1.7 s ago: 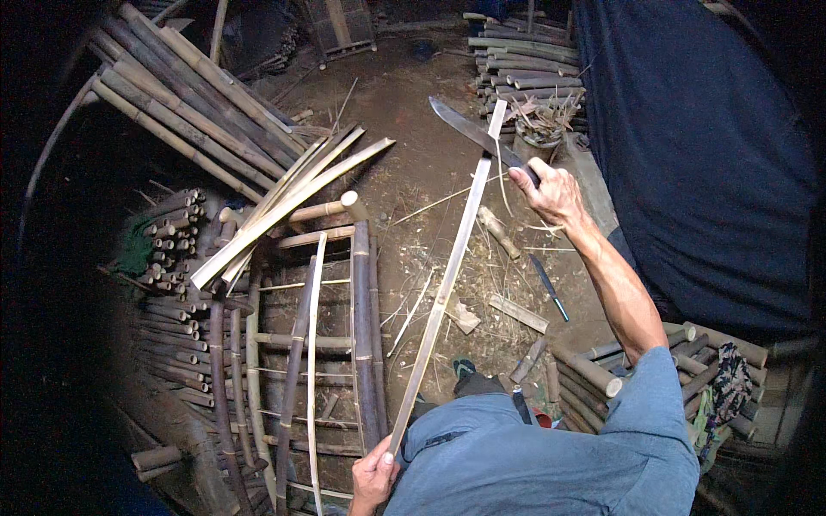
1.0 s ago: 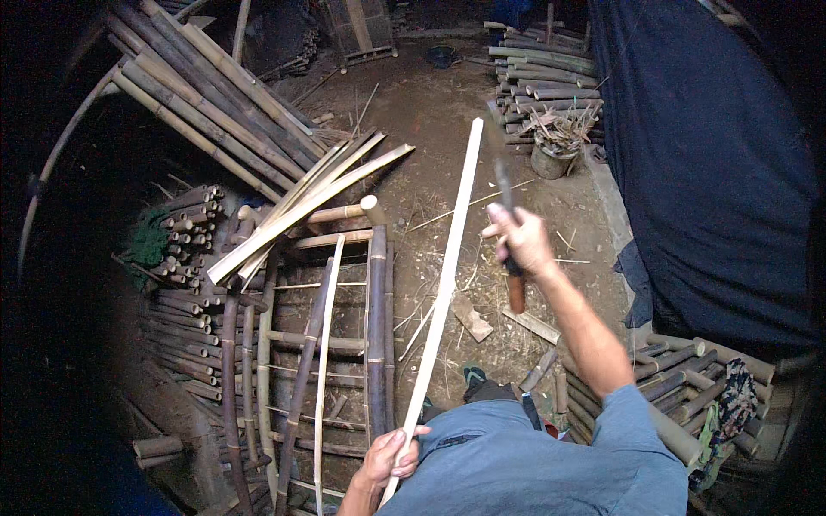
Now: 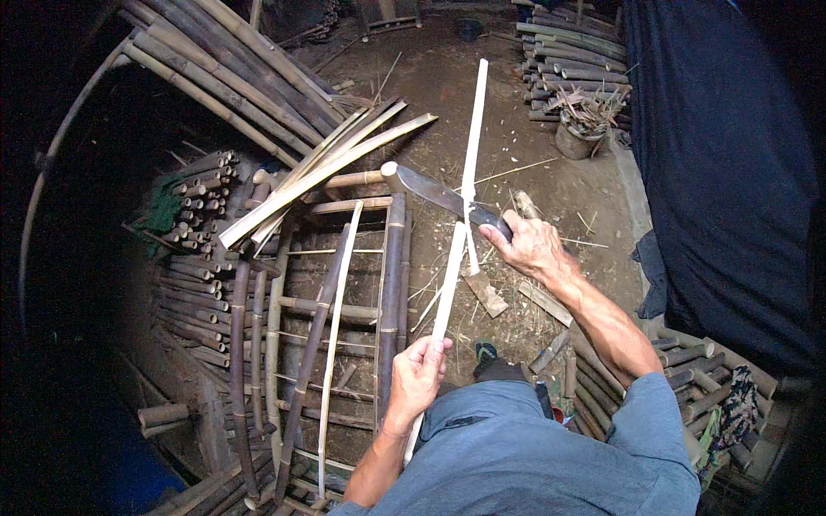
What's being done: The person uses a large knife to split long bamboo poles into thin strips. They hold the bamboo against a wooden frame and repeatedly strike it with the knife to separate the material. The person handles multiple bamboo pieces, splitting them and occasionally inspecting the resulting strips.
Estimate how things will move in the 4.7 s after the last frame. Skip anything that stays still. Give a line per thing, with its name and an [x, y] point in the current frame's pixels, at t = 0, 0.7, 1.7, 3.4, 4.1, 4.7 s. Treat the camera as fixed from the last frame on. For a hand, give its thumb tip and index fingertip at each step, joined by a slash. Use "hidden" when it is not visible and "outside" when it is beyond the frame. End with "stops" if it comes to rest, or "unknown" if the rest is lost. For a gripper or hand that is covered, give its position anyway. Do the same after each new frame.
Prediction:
large knife with wooden handle: [467, 209] [467, 210] [548, 148] [513, 172] [528, 152] [474, 210]
long pale bamboo strip: [456, 255] [459, 253] [443, 276] [486, 258] [481, 279] [457, 270]
left hand: [439, 343]/[450, 345] [440, 353]/[450, 355] [397, 414]/[403, 413] [421, 418]/[425, 398] [458, 355]/[467, 347] [450, 332]/[458, 323]
right hand: [482, 234]/[510, 230] [478, 244]/[504, 239] [558, 169]/[575, 187] [527, 198]/[551, 198] [509, 166]/[509, 189] [487, 230]/[516, 220]

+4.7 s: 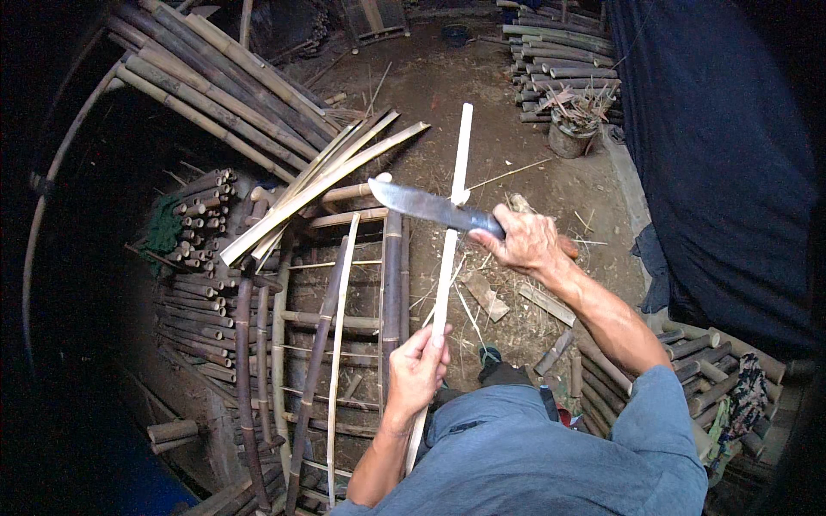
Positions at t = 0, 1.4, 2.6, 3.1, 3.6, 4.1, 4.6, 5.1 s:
large knife with wooden handle: [460, 217] [614, 142] [581, 332] [518, 428] [468, 475] outside [439, 430] [430, 351]
long pale bamboo strip: [445, 277] [434, 310] [500, 380] [485, 504] outside [493, 503] [482, 493] [425, 404]
left hand: [441, 338]/[449, 328] [420, 407]/[429, 398] unknown
right hand: [473, 236]/[503, 224] [610, 154]/[598, 186] [601, 377]/[599, 347] [569, 465]/[567, 439] [519, 507]/[517, 485] outside [485, 453]/[495, 443] [472, 371]/[479, 361]

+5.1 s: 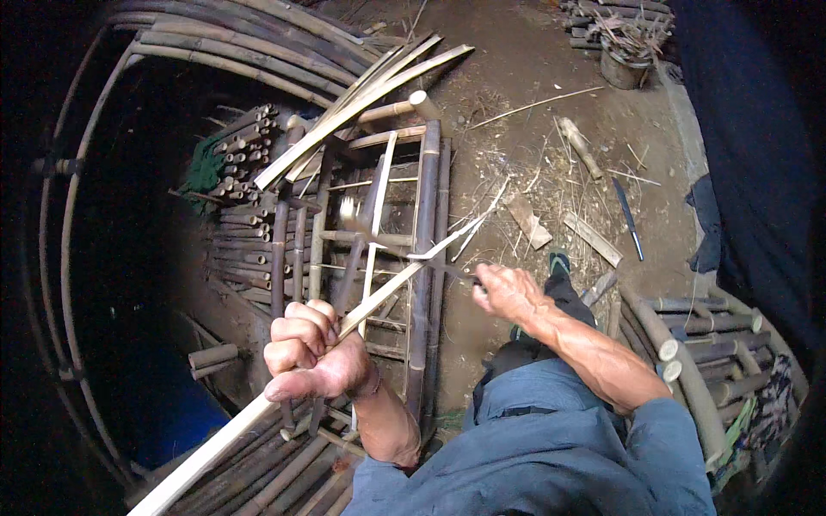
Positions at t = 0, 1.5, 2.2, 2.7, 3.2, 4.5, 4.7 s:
large knife with wooden handle: [432, 262] [445, 185] [465, 160] [485, 184] [585, 234] [440, 204] [458, 119]
long pale bamboo strip: [368, 306] [464, 109] [469, 107] [480, 127] [492, 165] [443, 141] [458, 148]
left hand: [270, 403]/[312, 360] [367, 82]/[403, 104] [400, 99]/[424, 112] [441, 118]/[454, 132] [444, 126]/[449, 146] [434, 234]/[454, 240] [436, 283]/[451, 291]
right hand: [476, 289]/[486, 279] [511, 198]/[520, 193] [498, 180]/[507, 183] [512, 192]/[517, 190] [576, 237]/[581, 237] [465, 215]/[489, 195] [475, 156]/[507, 147]

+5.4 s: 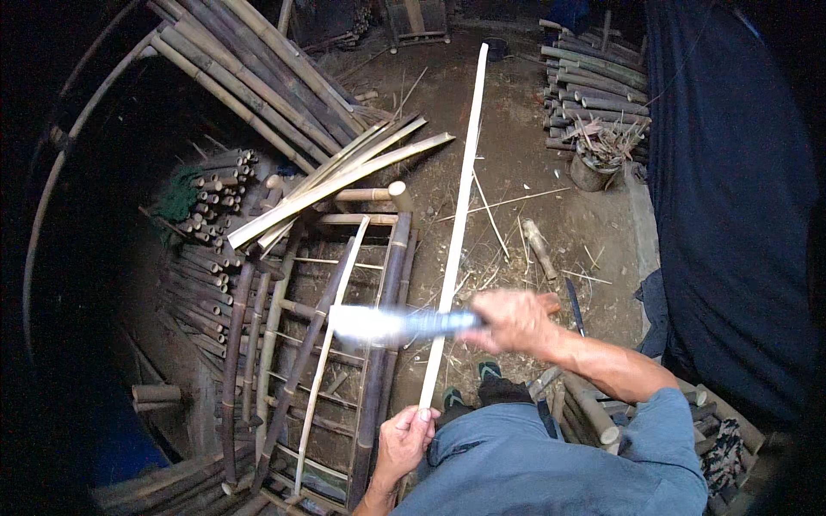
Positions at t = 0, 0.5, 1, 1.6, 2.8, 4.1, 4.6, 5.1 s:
large knife with wooden handle: [436, 322] [487, 225] [460, 316] [573, 115] [577, 123] [327, 280] [343, 287] [376, 271]
long pale bamboo strip: [453, 258] [492, 260] [463, 244] [510, 291] [526, 280] [317, 360] [350, 352] [333, 301]
left hand: [428, 417]/[438, 420] [443, 447]/[450, 448] [438, 421]/[438, 410] [410, 496]/[410, 499] [426, 478]/[427, 468] [312, 495]/[321, 491] [320, 460]/[327, 459] [313, 398]/[321, 401]
right hand: [465, 315]/[490, 297] [509, 259]/[530, 255] [486, 328]/[510, 303] [593, 134]/[608, 146] [591, 154]/[599, 165] [318, 306]/[328, 308] [358, 309]/[366, 307] [364, 288]/[376, 289]

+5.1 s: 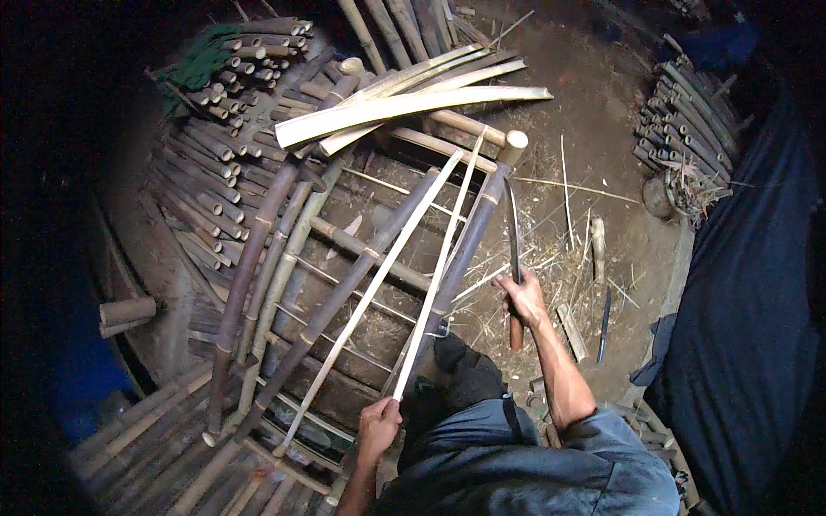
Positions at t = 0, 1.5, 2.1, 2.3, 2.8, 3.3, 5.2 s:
large knife with wooden handle: [515, 255] [450, 256] [460, 238] [461, 255] [372, 355] [280, 460] [300, 499]
long pale bamboo strip: [439, 271] [430, 302] [433, 296] [427, 307] [364, 411] [346, 432] [343, 437]
left hand: [396, 402]/[400, 401] [383, 435]/[381, 427] [374, 448]/[371, 447] [379, 445]/[375, 444] [344, 423]/[336, 424] [331, 469]/[328, 462] [322, 469]/[323, 461]
right hand: [497, 274]/[503, 275] [442, 268]/[450, 270] [453, 250]/[464, 255] [452, 269]/[465, 262] [381, 358]/[379, 345] [284, 454]/[280, 462] [293, 496]/[296, 502]

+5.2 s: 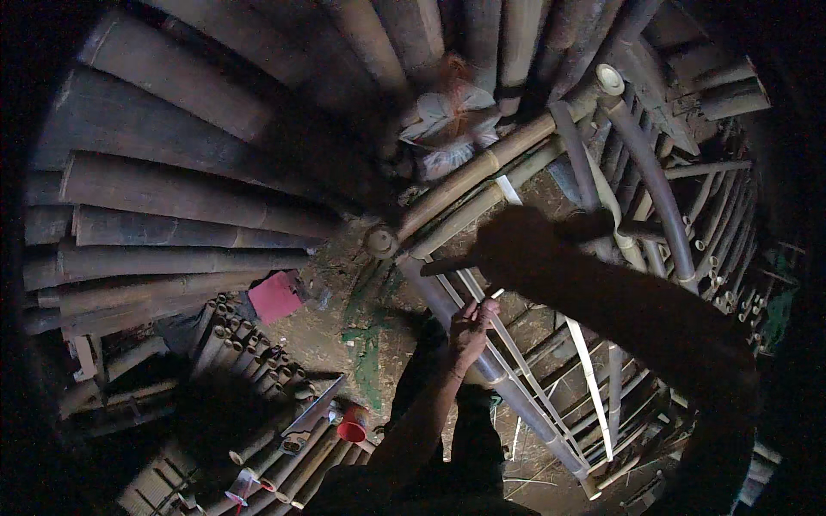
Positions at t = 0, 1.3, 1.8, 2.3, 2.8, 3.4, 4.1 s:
large knife with wooden handle: [467, 262] [536, 373] [530, 387] [506, 417] [586, 469] [532, 493] [580, 513]
long pale bamboo strip: [519, 361] [501, 361] [514, 371] [544, 412] [556, 429] [566, 438] [566, 438]
long pale bamboo strip: [577, 335] [577, 335] [577, 335] [577, 335] [577, 335] [565, 354] [539, 498]
left hand: [483, 302]/[492, 305] [452, 287]/[436, 263] [462, 312]/[461, 286] [512, 394]/[521, 370] [520, 429]/[540, 404] [570, 363]/[580, 355] outside
right hand: [485, 252]/[449, 225] [515, 392]/[515, 392] [508, 401]/[531, 394] [485, 449]/[502, 439] [575, 477]/[573, 478] [521, 496]/[521, 497] outside

